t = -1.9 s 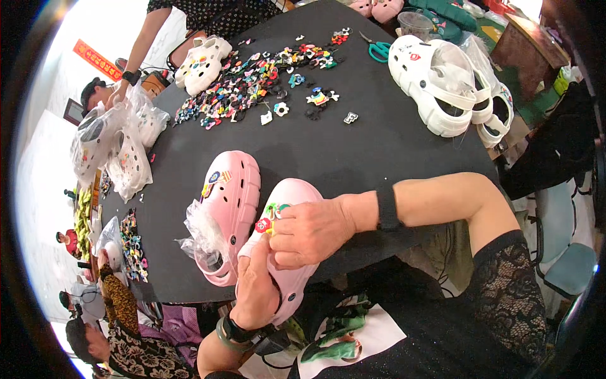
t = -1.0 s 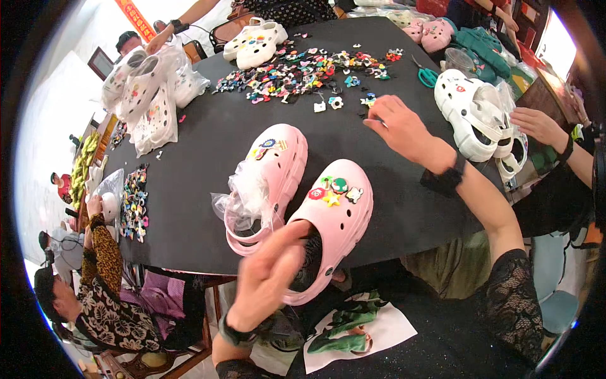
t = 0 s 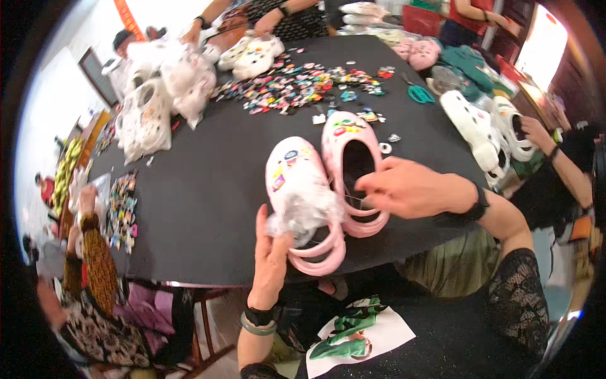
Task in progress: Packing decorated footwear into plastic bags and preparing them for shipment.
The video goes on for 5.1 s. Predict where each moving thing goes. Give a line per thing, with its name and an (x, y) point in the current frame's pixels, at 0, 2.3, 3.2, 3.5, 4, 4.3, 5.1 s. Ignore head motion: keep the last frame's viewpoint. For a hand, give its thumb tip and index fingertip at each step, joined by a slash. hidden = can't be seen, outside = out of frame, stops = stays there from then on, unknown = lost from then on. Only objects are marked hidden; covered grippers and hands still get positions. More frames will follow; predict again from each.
pink clog with red, green and star charms: (354, 171) (461, 130) hidden hidden hidden hidden hidden
pink clog stuffed with plastic: (303, 201) (458, 146) hidden hidden hidden hidden hidden
green woven sack: hidden (250, 355) (292, 331) (280, 344) (283, 331) stops
left hand: (288, 234)/(267, 207) (336, 245)/(335, 234) (312, 330)/(311, 331) (269, 347)/(259, 346) (303, 328)/(296, 332) (299, 336)/(292, 346) (291, 343)/(290, 342)
right hand: (380, 205)/(370, 204) (459, 98)/(455, 89) (279, 263)/(242, 260) (294, 250)/(250, 253) (321, 257)/(268, 253) (314, 256)/(262, 253) (298, 235)/(257, 245)

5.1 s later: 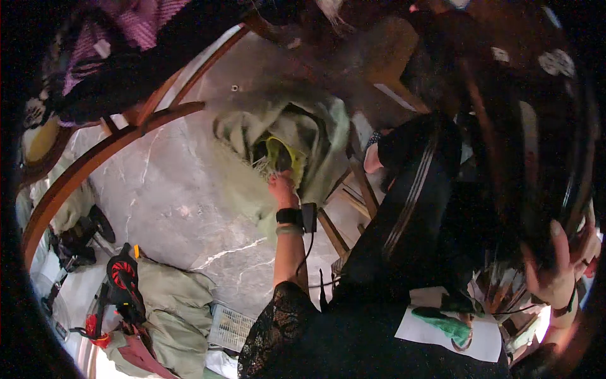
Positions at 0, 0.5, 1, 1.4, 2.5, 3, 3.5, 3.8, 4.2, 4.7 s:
green woven sack: (279, 152) (279, 152) (279, 152) (279, 152) (279, 152) (279, 152) (293, 171) (353, 253) (495, 330) hidden
bag of lime green clogs: (282, 159) (286, 220) hidden hidden hidden hidden hidden hidden hidden hidden
bag of light blue clogs: hidden hidden hidden hidden (274, 183) (280, 179) (262, 182) (280, 165) (289, 208) (524, 280)
left hand: (285, 172)/(284, 170) (267, 259)/(264, 255) unknown
right hand: (551, 248)/(560, 220) (513, 216)/(529, 185) (504, 213)/(539, 195) (524, 217)/(551, 199) (542, 239)/(570, 226) unknown

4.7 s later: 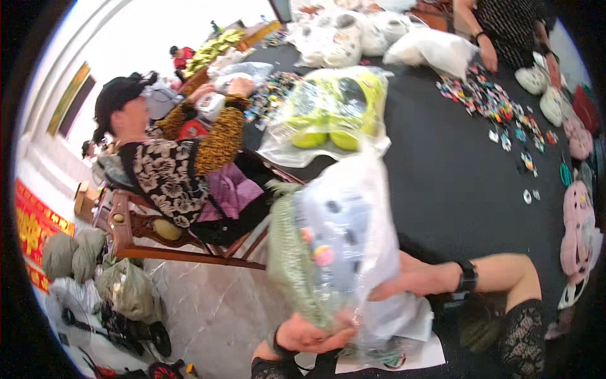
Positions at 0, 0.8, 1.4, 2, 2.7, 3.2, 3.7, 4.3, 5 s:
green woven sack: (294, 261) (307, 267) (321, 263) (316, 297) (365, 280) (380, 291) (370, 290) (365, 285) (367, 280)
bag of light blue clogs: (350, 237) (415, 141) (423, 167) stops
teal scissors: (565, 171) (565, 171) (565, 171) (565, 171) (565, 171) (565, 171) (565, 171) (551, 171) (545, 240)
left hand: (349, 338)/(348, 324) (253, 275)/(257, 293) (334, 278)/(340, 275) (263, 330)/(263, 328) (341, 298)/(349, 297) (380, 254)/(390, 247) (378, 278)/(378, 290) (382, 279)/(387, 276) (345, 245)/(368, 239)
right hand: (369, 297)/(349, 258) (483, 154)/(466, 152) (392, 299)/(388, 288) (359, 302)/(350, 301) (369, 339)/(366, 300) (442, 286)/(424, 300) (545, 158)/(555, 153) (547, 180)/(556, 176) (550, 244)/(542, 236)

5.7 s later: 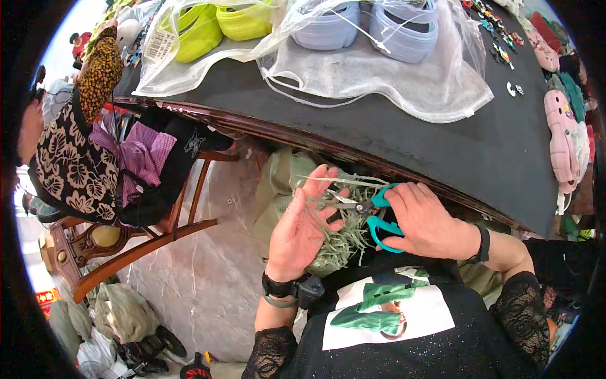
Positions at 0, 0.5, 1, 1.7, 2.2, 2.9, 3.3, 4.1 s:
green woven sack: (312, 208) (313, 208) (311, 208) (317, 209) (326, 208) (317, 211) (317, 211) (327, 213)
teal scissors: (377, 213) (384, 218) (383, 240) (419, 251) (460, 230) (564, 180) (532, 125) (525, 65)
loose green sack strands: (331, 185) (326, 182) (342, 186) (339, 192) (362, 207) (225, 190) hidden hidden
left hand: (295, 187)/(319, 165) (292, 185)/(314, 160) (309, 183)/(335, 164) (306, 185)/(329, 168) (368, 213)/(386, 201) (147, 279)/(173, 290) (220, 310)/(216, 309) (334, 231)/(320, 208)
right hand: (389, 242)/(393, 196) (395, 245)/(396, 205) (395, 270)/(397, 224) (434, 275)/(426, 243) (458, 261)/(463, 219) (576, 198)/(568, 158) (535, 136)/(538, 120) (474, 205)/(480, 187)

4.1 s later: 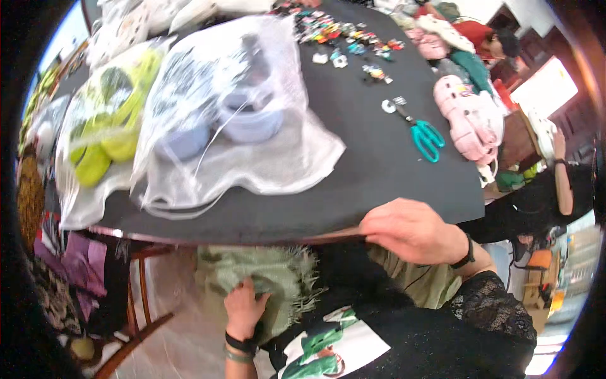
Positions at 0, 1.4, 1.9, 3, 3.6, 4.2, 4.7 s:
green woven sack: (256, 284) (237, 289) (208, 305) (208, 338) (218, 311) (202, 314) (211, 309)
left hand: (268, 298)/(248, 281) (203, 301)/(205, 294) (158, 349)/(159, 334) (163, 377)/(155, 373) (254, 327)/(243, 318) (248, 325)/(242, 309) (297, 211)/(293, 199)
right hand: (372, 243)/(370, 227) (317, 334)/(299, 326) (263, 293)/(248, 291) (223, 311)/(220, 300) (248, 336)/(245, 332) (245, 304)/(230, 307) (246, 373)/(240, 366)

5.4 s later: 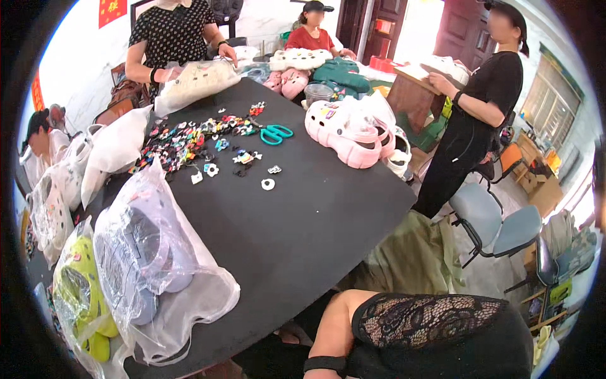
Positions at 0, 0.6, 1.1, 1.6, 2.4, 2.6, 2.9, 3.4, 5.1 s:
bag of white clogs: hidden hidden outside outside outside outside outside (297, 172) (299, 213)
left hand: (293, 266)/(289, 258) (263, 301)/(261, 296) outside unknown
right hand: outside outside outside outside outside outside outside (382, 231)/(353, 225) (334, 197)/(325, 191)

